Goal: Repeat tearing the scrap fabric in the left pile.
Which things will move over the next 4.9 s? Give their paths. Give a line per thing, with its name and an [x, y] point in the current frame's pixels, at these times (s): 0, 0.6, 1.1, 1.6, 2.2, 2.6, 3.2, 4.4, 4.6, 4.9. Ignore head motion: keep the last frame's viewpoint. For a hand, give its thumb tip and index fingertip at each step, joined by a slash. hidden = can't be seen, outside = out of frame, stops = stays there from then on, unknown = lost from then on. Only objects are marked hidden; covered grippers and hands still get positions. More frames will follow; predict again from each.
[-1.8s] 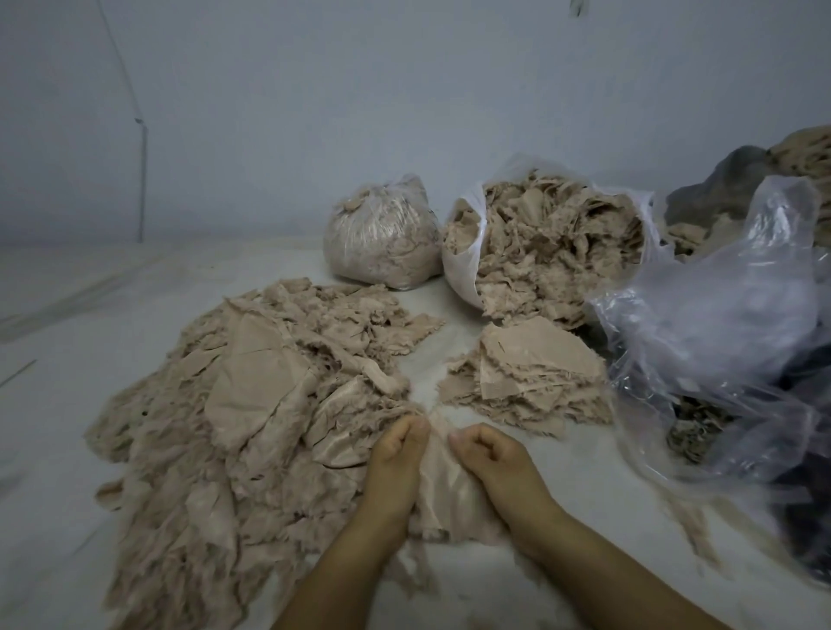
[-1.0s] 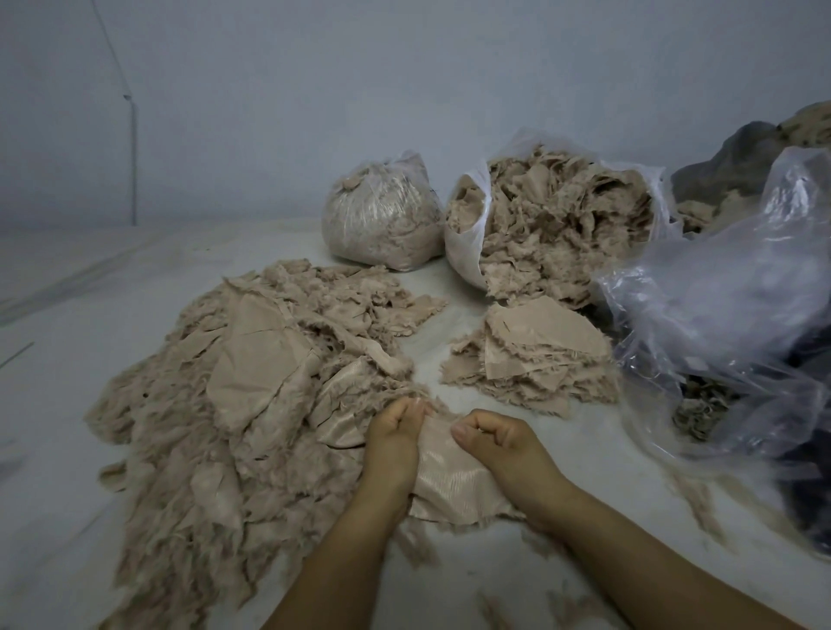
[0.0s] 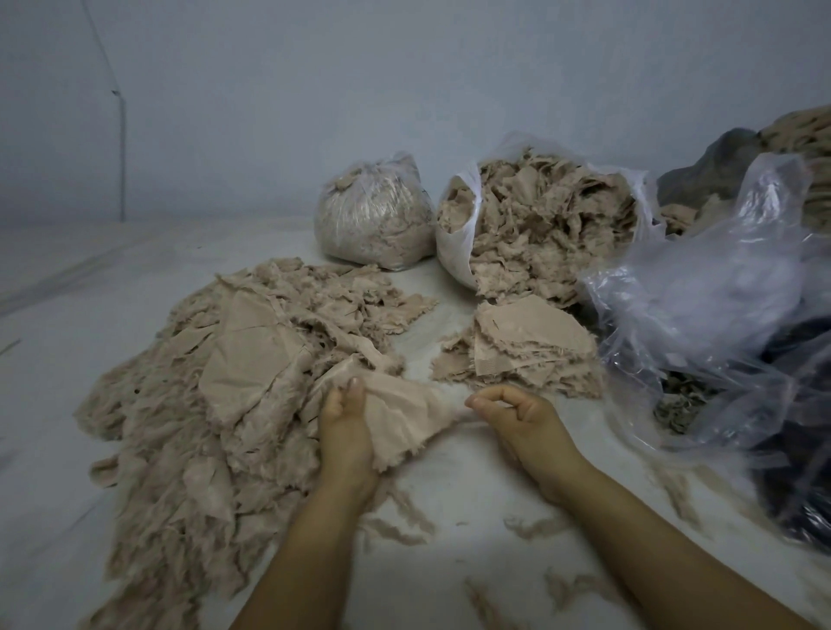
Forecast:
beige fabric scrap: [403, 413] [502, 402] [498, 419] stops
beige fabric scrap: hidden hidden [390, 456] [398, 446] [409, 447] [410, 451] [436, 439] [409, 472] [408, 471] [416, 467]
left hand: [359, 380]/[369, 372] [399, 394]/[401, 397] [390, 471]/[393, 453] [378, 447]/[391, 423] [383, 464]/[388, 415] [362, 449]/[382, 430] [365, 442]/[368, 450] [445, 498]/[419, 449] [392, 437]/[420, 446] [396, 431]/[404, 432]
right hand: [471, 396]/[465, 408] [502, 393]/[522, 386] [397, 463]/[399, 424] [413, 440]/[429, 453] [415, 457]/[421, 450] [426, 463]/[423, 440] [472, 413]/[477, 417] [424, 446]/[416, 450] [444, 430]/[418, 450] [454, 437]/[440, 440]

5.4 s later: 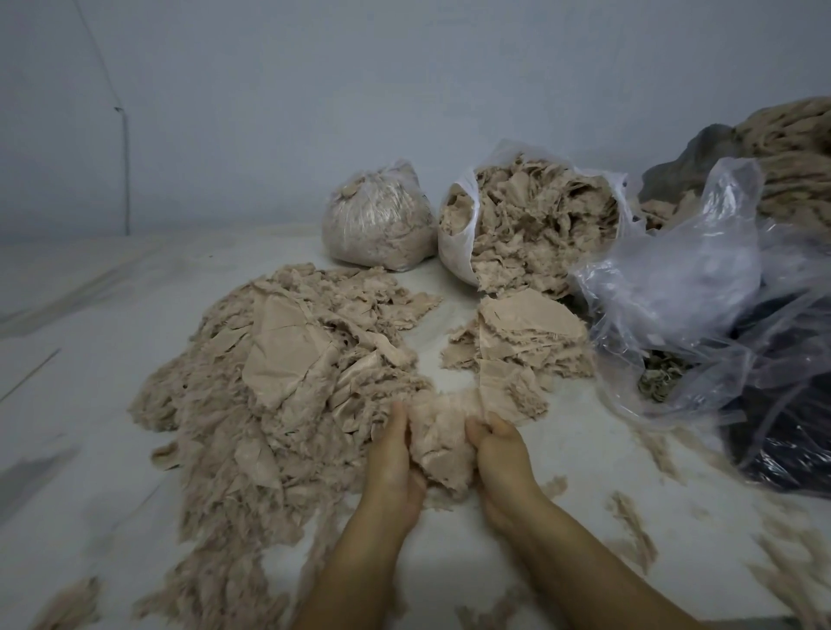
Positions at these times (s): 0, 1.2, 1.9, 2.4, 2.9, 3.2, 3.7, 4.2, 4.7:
beige fabric scrap: [443, 442] [456, 417] [507, 402] [507, 402] [507, 402] [507, 402] [507, 402] [507, 402] hidden
large layered beige fabric scrap: [288, 348] [288, 348] [297, 352] [351, 392] [318, 332] [331, 322] [386, 421] [412, 484] [462, 459]
left hand: [410, 394]/[441, 406] [385, 408]/[396, 433] [316, 406]/[310, 383] [384, 421]/[383, 420] [259, 295]/[272, 292] [295, 282]/[317, 280] [330, 417]/[311, 406] [421, 427]/[432, 409] [474, 398]/[461, 400]
right hand: [464, 420]/[444, 417] [492, 376]/[487, 404] [404, 396]/[397, 392] [382, 385]/[392, 384] [358, 333]/[370, 347] [349, 413]/[338, 421] [453, 389]/[436, 388] [453, 449]/[456, 459] [469, 394]/[464, 403]

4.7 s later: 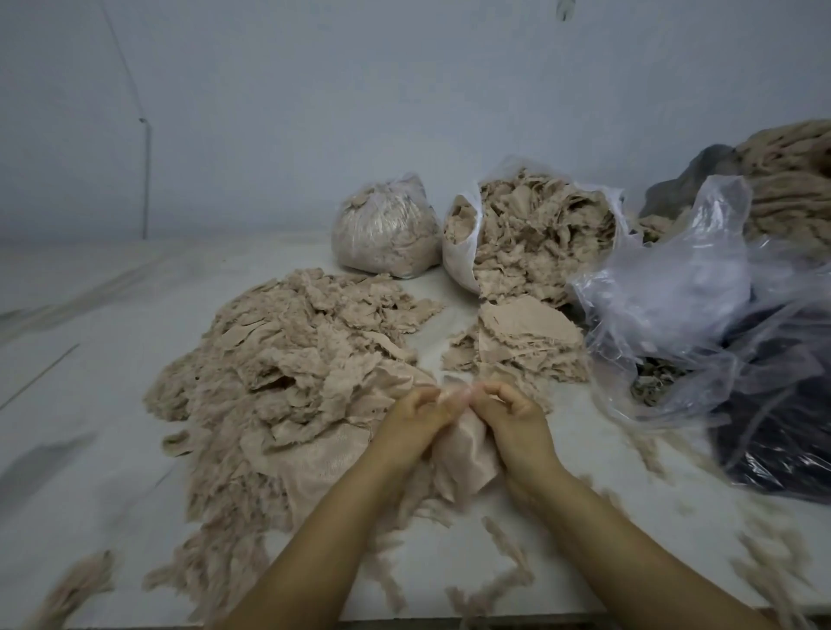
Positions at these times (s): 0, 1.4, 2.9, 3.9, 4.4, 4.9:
large layered beige fabric scrap: [457, 448] [388, 493] [415, 429] [444, 429] [452, 425] [504, 388]
left hand: [470, 391]/[458, 395] [398, 430]/[430, 413] [388, 392]/[393, 389] [415, 387]/[414, 400] [387, 385]/[389, 407] [385, 414]/[391, 433]
right hand: [465, 388]/[461, 397] [409, 466]/[435, 472] [451, 413]/[476, 442] [456, 390]/[465, 417] [483, 382]/[481, 414] [531, 342]/[538, 360]

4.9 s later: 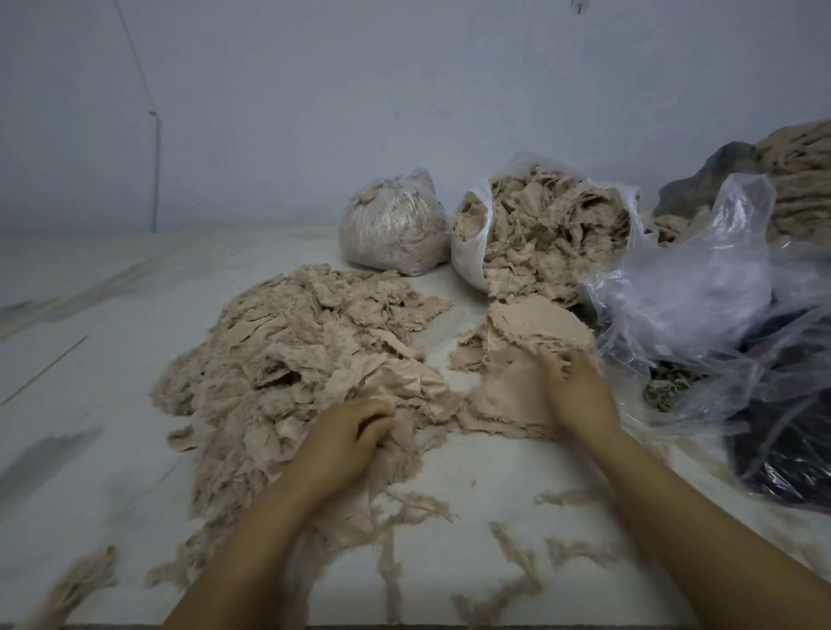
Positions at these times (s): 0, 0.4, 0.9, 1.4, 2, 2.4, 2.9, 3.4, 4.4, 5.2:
beige fabric scrap: [353, 500] [367, 493] [364, 480] [387, 476] [426, 420] [401, 400] [402, 388] [429, 407] [519, 386] [519, 386]
beige fabric scrap: hidden hidden hidden hidden hidden hidden hidden hidden [348, 374] [381, 376]
left hand: [391, 414]/[397, 434] [375, 444]/[393, 452] [341, 423]/[378, 413] [361, 417]/[384, 409] [423, 361]/[429, 380] [376, 352]/[382, 358] [362, 341]/[366, 345] [400, 355]/[397, 388] [334, 347]/[346, 342] [377, 338]/[394, 341]
right hand: [542, 344]/[548, 362] [397, 459]/[416, 468] [432, 452]/[440, 453] [409, 450]/[420, 454] [422, 381]/[415, 391] [484, 400]/[483, 432] [421, 455]/[434, 467] [461, 376]/[482, 394] [369, 388]/[367, 373] [367, 357]/[366, 354]

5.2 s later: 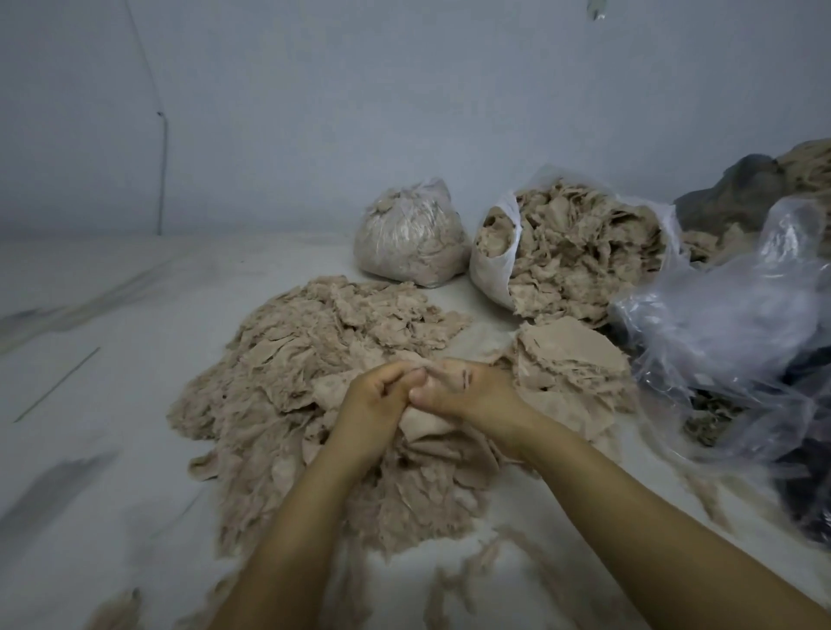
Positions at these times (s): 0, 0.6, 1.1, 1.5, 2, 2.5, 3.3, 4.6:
beige fabric scrap: [426, 416] [428, 313] [510, 397] [500, 421] [497, 397] [529, 376] [582, 393] [582, 393]
beige fabric scrap: hidden hidden hidden hidden hidden hidden [438, 440] [465, 451]
left hand: [416, 371]/[436, 375] [363, 316]/[380, 333] [378, 382]/[385, 408] [467, 390]/[471, 392] [428, 370]/[447, 378] [383, 362]/[400, 392] [427, 410]/[425, 408] [469, 392]/[478, 410]
right hand: [408, 392]/[406, 388] [436, 316]/[432, 328] [519, 353]/[526, 342] [486, 365]/[477, 366] [520, 360]/[524, 395] [553, 338]/[558, 367] [426, 422]/[434, 421] [487, 364]/[474, 391]

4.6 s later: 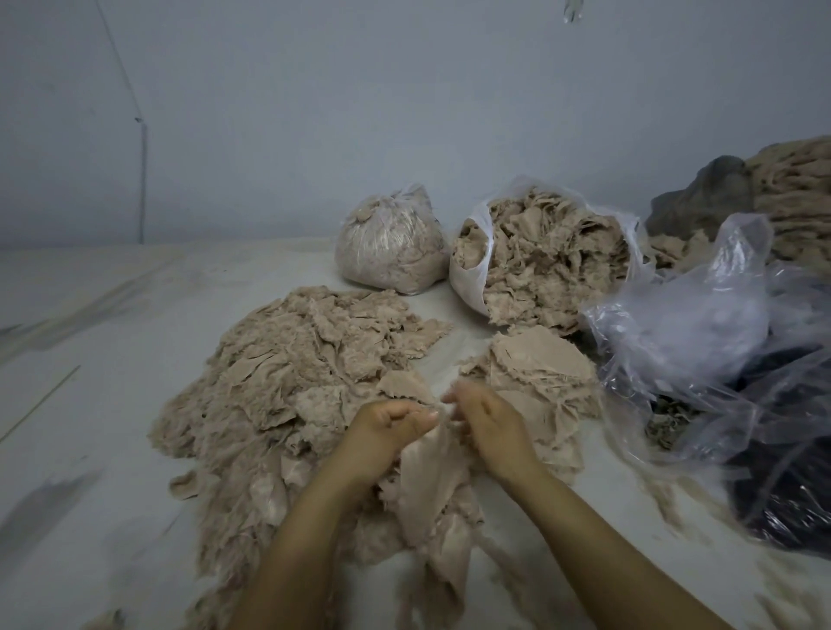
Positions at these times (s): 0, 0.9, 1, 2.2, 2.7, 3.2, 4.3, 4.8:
beige fabric scrap: [428, 470] [457, 444] [474, 428] [528, 430] [528, 430] hidden hidden hidden
beige fabric scrap: hidden hidden hidden [440, 498] [454, 463] [486, 446] [505, 415] [483, 469]
left hand: [435, 411]/[442, 429] [443, 417]/[433, 446] [407, 406]/[401, 441] [427, 436]/[423, 447] [454, 461]/[453, 448] [413, 421]/[404, 456] [422, 392]/[429, 395] [466, 401]/[473, 422]
right hand: [453, 382]/[442, 408] [467, 388]/[462, 411] [505, 383]/[489, 401] [450, 427]/[425, 455] [442, 439]/[438, 432] [490, 415]/[503, 429] [536, 386]/[524, 389] [468, 422]/[495, 449]

